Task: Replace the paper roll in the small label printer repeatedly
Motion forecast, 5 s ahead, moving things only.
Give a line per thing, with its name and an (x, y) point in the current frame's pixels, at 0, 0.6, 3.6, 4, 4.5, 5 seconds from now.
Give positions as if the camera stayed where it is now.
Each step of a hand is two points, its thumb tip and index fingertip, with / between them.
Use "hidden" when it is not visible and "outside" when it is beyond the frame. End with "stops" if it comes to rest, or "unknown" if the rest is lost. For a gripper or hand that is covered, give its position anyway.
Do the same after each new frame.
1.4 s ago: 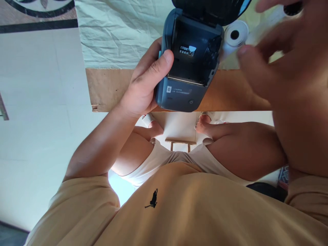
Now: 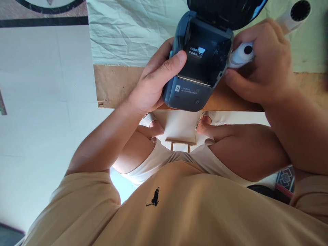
dark blue label printer: (197, 63) (197, 63) (192, 69) (193, 69) (193, 65) (192, 64)
white paper roll with small core: (241, 55) (243, 54) hidden (204, 48) (208, 43) (211, 38)
left hand: (184, 39)/(200, 44) (186, 36)/(200, 44) (169, 31)/(200, 39) (175, 36)/(201, 46) (179, 39)/(189, 50) (176, 38)/(205, 42)

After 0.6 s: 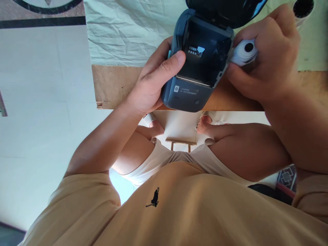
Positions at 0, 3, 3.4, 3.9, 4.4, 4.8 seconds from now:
dark blue label printer: (196, 63) (191, 69) (192, 69) (192, 66) stops
white paper roll with small core: (243, 53) hidden (203, 48) (207, 43) (211, 37) (195, 52)
left hand: (184, 35)/(199, 44) (167, 31)/(199, 38) (173, 35)/(200, 46) (177, 38)/(188, 50) (175, 38)/(204, 42) (175, 35)/(204, 41)

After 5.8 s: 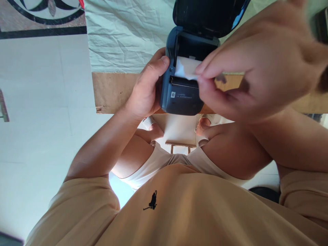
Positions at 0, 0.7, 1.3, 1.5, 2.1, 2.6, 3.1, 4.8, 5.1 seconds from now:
white paper roll with small core: (188, 68) (188, 66) (191, 65) (188, 68) (188, 73) (189, 73) (190, 74) (191, 73) (192, 95)
left hand: (170, 50)/(183, 58) (164, 61)/(178, 29) (166, 70)/(178, 36) (167, 67)/(178, 37) (176, 79)/(183, 41) (173, 102)/(170, 33) (186, 87)/(179, 33) (185, 96)/(173, 29) (186, 95)/(178, 35)
right hand: (216, 54)/(205, 68) (199, 72)/(203, 59) (193, 69)/(194, 62) (198, 69)/(195, 66) (191, 99)/(183, 84) (208, 71)/(195, 70) (185, 95)/(185, 68) unknown

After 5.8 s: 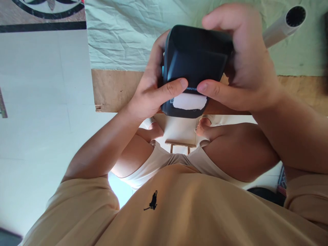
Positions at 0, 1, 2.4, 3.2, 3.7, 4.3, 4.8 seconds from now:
dark blue label printer: (194, 70) (192, 61) (193, 68) (189, 73) (191, 71) stops
white paper roll with small core: (190, 101) (188, 91) (197, 68) (198, 75) (224, 71) (274, 63) (261, 50)
left hand: (186, 73)/(188, 39) (155, 26)/(185, 51) (178, 44)/(185, 65) (185, 49)/(184, 70) (178, 48)/(180, 67) (177, 48)/(186, 62) (180, 48)/(188, 63)
right hand: (201, 90)/(199, 30) (207, 87)/(204, 14) (270, 23)/(247, 25) (198, 87)/(198, 60) unknown

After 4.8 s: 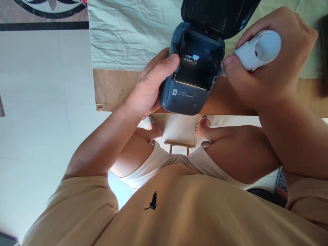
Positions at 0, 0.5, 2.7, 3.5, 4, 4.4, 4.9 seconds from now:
white paper roll with small core: (258, 51) (254, 41) (238, 52) stops
thin paper roll with wide black core: hidden hidden (274, 35) (266, 35) (268, 29) (266, 30) (266, 30)
left hand: (181, 47)/(189, 62) (175, 45)/(187, 63) (178, 50)/(188, 62) (176, 46)/(191, 61) (176, 48)/(192, 60) (178, 41)/(185, 65) (169, 27)/(200, 53)
right hand: (228, 62)/(234, 53) (226, 56)/(241, 29) (262, 55)/(260, 23) (266, 57)/(256, 19) (259, 54)/(258, 12) (255, 54)/(253, 23) (252, 56)/(251, 22)

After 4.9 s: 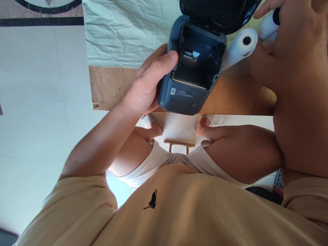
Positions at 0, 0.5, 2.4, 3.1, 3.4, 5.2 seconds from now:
dark blue label printer: (193, 67) (193, 67) (191, 67) (186, 71) (183, 70) (190, 67)
thin paper roll with wide black core: (269, 24) (269, 25) hidden (209, 47) (206, 45) (193, 72)
left hand: (166, 20)/(199, 49) (170, 26)/(196, 52) (173, 41)/(181, 60) (176, 49)/(181, 57) (177, 47)/(179, 62) (185, 93)/(191, 18)
right hand: (254, 53)/(254, 16) (246, 52)/(253, 17) unknown

